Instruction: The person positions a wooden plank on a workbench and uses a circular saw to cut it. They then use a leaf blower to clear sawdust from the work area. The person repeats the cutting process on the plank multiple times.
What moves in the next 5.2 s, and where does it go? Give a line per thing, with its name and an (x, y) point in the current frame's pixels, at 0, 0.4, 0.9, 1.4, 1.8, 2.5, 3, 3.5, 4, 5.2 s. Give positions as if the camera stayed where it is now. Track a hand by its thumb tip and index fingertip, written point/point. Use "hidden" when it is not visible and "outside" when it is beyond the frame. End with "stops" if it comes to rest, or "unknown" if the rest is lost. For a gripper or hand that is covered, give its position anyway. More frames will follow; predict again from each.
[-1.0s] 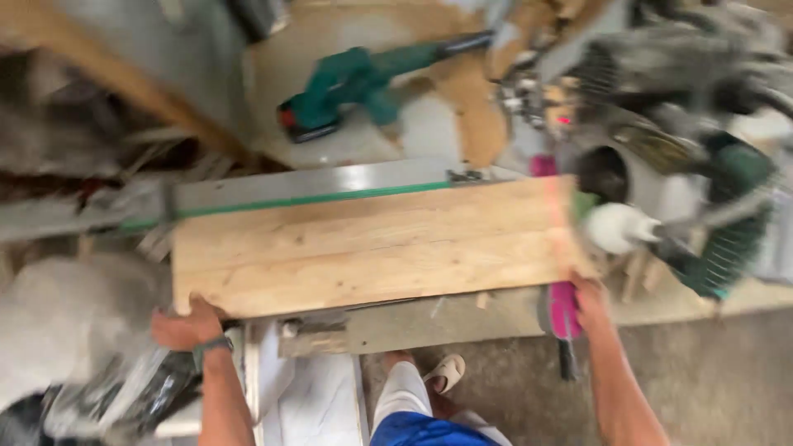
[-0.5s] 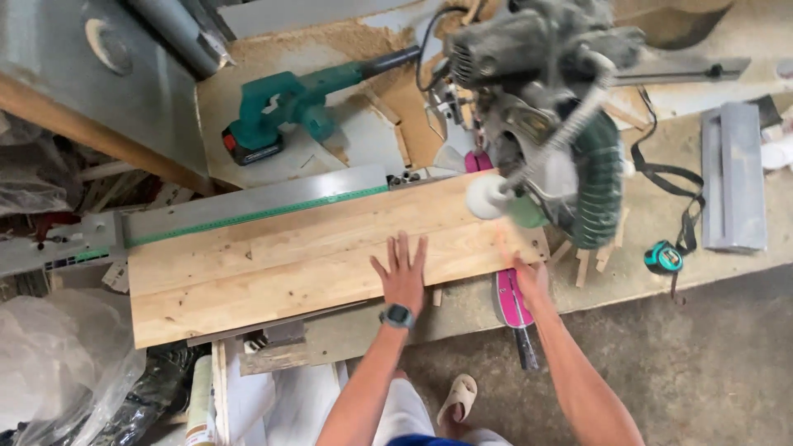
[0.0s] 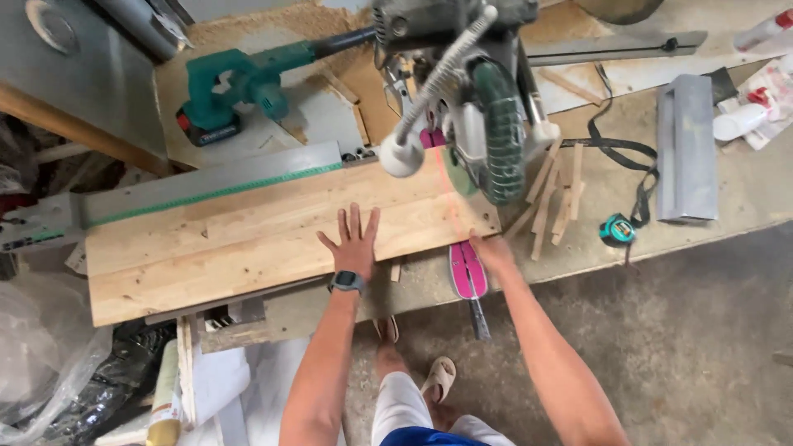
sliding miter saw with green handle: (468, 87) (468, 87) (478, 138) (509, 191) (511, 200) (511, 221) (509, 218) (508, 215) (510, 216) (496, 180)
left hand: (367, 245)/(377, 211) (363, 247)/(375, 210) (358, 260)/(364, 213) (323, 261)/(330, 222) (327, 263)/(331, 222) stops
right hand: (476, 237)/(486, 238) (480, 128)/(520, 50) (497, 197)/(487, 124) (514, 277)/(512, 199) (517, 300)/(519, 221) (512, 333)/(538, 273) (509, 330)/(537, 278) (504, 331)/(533, 282) (502, 327)/(530, 290) (487, 281)/(514, 246)

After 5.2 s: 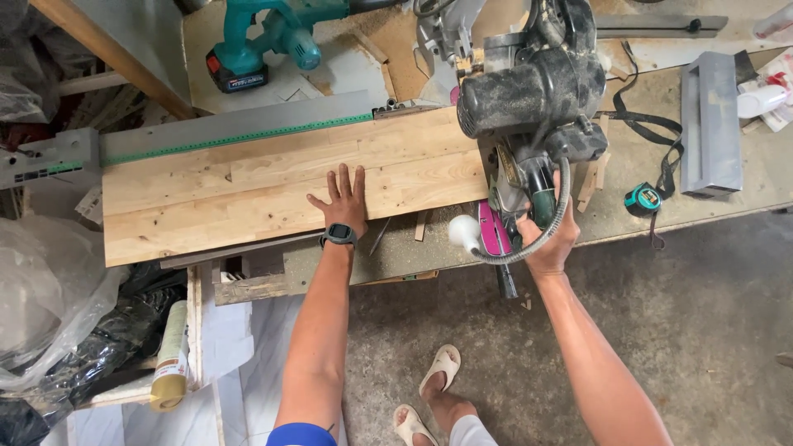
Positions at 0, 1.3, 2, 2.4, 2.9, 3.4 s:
long pale wooden plank: (307, 182) (313, 179) (311, 181) (300, 185) (299, 188) (283, 233)
sliding miter saw with green handle: (533, 124) (511, 59) (510, 29) (510, 0) outside outside
left hand: (351, 212)/(361, 169) (348, 218)/(359, 167) (349, 216)/(360, 166) (367, 218)/(357, 170) (363, 200)/(369, 206) (353, 268)/(351, 259)
right hand: (527, 215)/(561, 173) (505, 149)/(530, 108) (527, 106)/(540, 41) (549, 34)/outside (558, 10)/outside (522, 271)/(517, 265)

